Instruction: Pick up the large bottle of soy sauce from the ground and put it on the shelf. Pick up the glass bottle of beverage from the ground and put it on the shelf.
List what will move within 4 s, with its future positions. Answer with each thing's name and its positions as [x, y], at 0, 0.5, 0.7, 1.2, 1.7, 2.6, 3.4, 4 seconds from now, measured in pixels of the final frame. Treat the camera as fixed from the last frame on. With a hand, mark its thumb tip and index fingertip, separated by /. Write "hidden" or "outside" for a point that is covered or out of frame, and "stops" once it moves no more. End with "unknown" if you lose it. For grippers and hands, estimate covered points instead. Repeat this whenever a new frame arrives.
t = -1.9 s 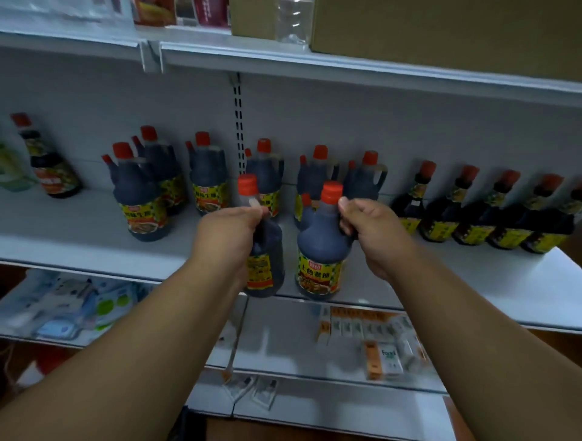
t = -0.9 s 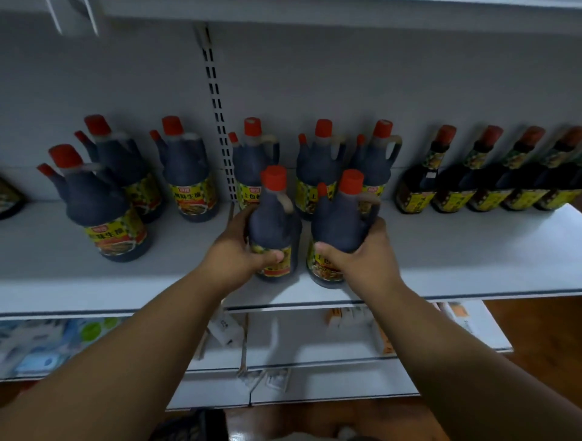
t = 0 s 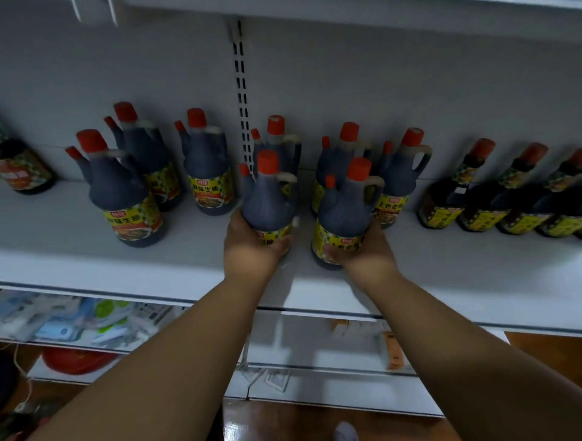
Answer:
large soy sauce jug with red cap: [343, 218] [342, 215] [344, 213] [346, 213] [347, 211] [320, 201] [320, 201] hidden
left hand: [291, 238]/[258, 210] [293, 239]/[254, 209] [295, 239]/[252, 206] [287, 243]/[253, 214] [278, 253]/[242, 230] [301, 351]/[262, 319] outside outside
right hand: [316, 250]/[348, 216] [316, 243]/[347, 213] [319, 245]/[350, 211] [325, 245]/[355, 217] [323, 250]/[354, 233] [335, 323]/[358, 285] outside outside

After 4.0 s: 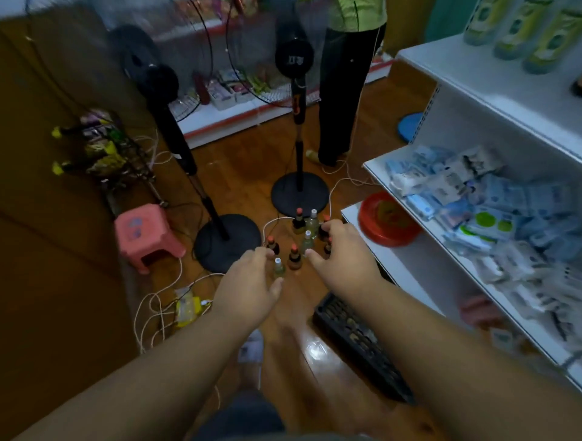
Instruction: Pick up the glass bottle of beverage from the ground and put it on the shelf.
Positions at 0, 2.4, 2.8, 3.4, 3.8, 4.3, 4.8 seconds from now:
clear glass bottle with yellow-green label: [278, 267] hidden hidden [291, 200] [310, 204] [525, 440] outside
clear glass bottle with yellow-green label: [307, 242] hidden hidden [327, 198] [355, 215] outside outside

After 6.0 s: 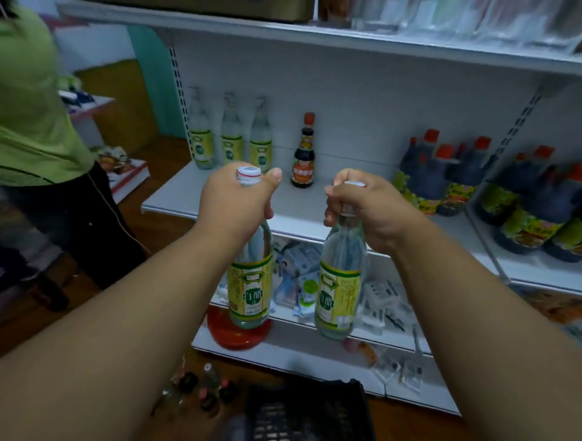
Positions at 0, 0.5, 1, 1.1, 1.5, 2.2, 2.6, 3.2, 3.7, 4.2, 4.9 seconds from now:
clear glass bottle with yellow-green label: [250, 268] [209, 176] [207, 164] [207, 162] [209, 162] [190, 147] [188, 139] [186, 138] [187, 138] [186, 146] [186, 146]
clear glass bottle with yellow-green label: [342, 271] [274, 185] [248, 169] [247, 168] [248, 170] [229, 151] [224, 144] [221, 143] [223, 143] [221, 149] [221, 149]
left hand: [273, 165]/[263, 194] [237, 108]/[228, 133] [225, 123]/[218, 139] [225, 123]/[217, 138] [233, 146]/[222, 135] [206, 174]/[186, 159] [203, 167]/[187, 150] [200, 167]/[180, 151] [200, 166]/[182, 154] [192, 184]/[169, 162] [187, 269]/[159, 234]
right hand: [324, 193]/[339, 192] [279, 128]/[287, 133] [251, 128]/[252, 130] [248, 128]/[249, 129] [239, 143]/[258, 144] [212, 161]/[238, 143] [210, 155]/[232, 147] [208, 158]/[231, 151] [210, 158]/[231, 152] [209, 171]/[234, 160] [197, 242]/[210, 219]

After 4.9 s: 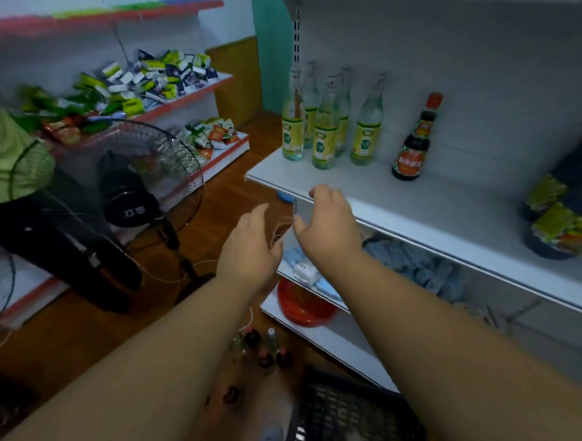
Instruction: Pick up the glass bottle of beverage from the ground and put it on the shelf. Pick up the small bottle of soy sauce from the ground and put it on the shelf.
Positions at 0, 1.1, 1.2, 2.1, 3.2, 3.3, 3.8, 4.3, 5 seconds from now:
small soy sauce bottle with orange checkered label: hidden [202, 391] [202, 391] [221, 397] [243, 375] [242, 374] [213, 383] [166, 406] [366, 349]
small soy sauce bottle with orange checkered label: hidden [264, 358] [264, 358] [264, 358] [262, 361] [262, 362] [241, 368] [239, 417] [467, 372]
left hand: [281, 237]/[264, 200] [183, 394]/[182, 379] [187, 404]/[186, 386] [216, 407]/[210, 391] [248, 372]/[245, 362] [248, 371]/[245, 361] [225, 371]/[222, 359] [194, 377]/[194, 356] [398, 311]/[390, 307]
right hand: [296, 214]/[311, 194] [202, 387]/[208, 375] [206, 396]/[211, 383] [224, 388]/[231, 381] [258, 349]/[265, 346] [259, 349]/[266, 347] [240, 346]/[250, 350] [246, 345]/[260, 366] [492, 267]/[506, 299]

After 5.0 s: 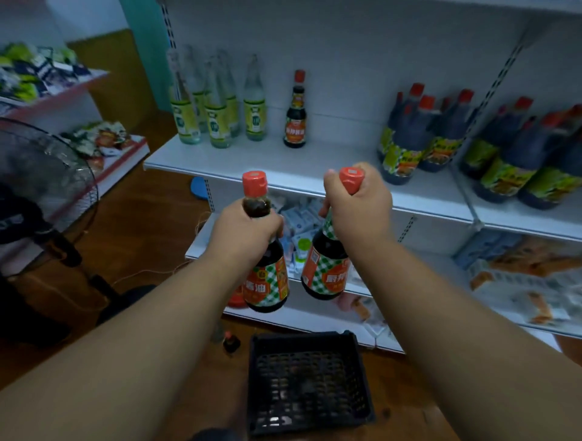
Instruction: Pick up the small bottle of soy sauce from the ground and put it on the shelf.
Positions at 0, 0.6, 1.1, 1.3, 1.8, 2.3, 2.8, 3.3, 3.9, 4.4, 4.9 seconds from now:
small soy sauce bottle with orange checkered label: [263, 255] [285, 146] [299, 140] [303, 140] [308, 145] [317, 136] [326, 129] [329, 125] [330, 123] [329, 119] [326, 123]
small soy sauce bottle with orange checkered label: [331, 247] [335, 155] [338, 154] [338, 154] [343, 159] [353, 149] [359, 140] [363, 137] [364, 135] [363, 131] [357, 132]
left hand: [282, 223]/[276, 222] [300, 116]/[295, 120] [311, 115]/[304, 116] [315, 117]/[307, 117] [321, 134]/[309, 120] [324, 147]/[307, 135] [331, 145]/[310, 133] [334, 142]/[313, 132] [335, 140]/[313, 130] [328, 139]/[312, 129] [308, 167]/[297, 154]
right hand: [329, 171]/[340, 189] [339, 96]/[344, 100] [340, 96]/[345, 106] [339, 98]/[345, 110] [328, 134]/[346, 125] [330, 148]/[351, 137] [340, 143]/[360, 133] [346, 139]/[366, 129] [347, 138]/[367, 128] [343, 142]/[373, 134] [326, 157]/[341, 141]

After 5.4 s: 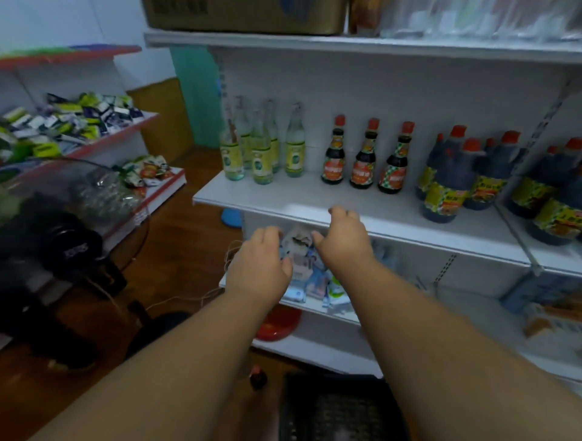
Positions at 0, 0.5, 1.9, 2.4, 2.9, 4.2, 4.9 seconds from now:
small dark sauce bottle with yellow label: [258, 377] hidden outside [209, 426] [236, 407] [224, 411] outside
small dark sauce bottle with yellow label: hidden hidden [231, 391] [242, 382] [249, 381] outside hidden
left hand: [289, 255]/[280, 233] [171, 340]/[164, 320] outside unknown
right hand: [314, 230]/[331, 213] [190, 318]/[197, 297] [193, 432]/[192, 423] [244, 384]/[245, 373] [247, 376]/[250, 369] [369, 372]/[373, 390] unknown

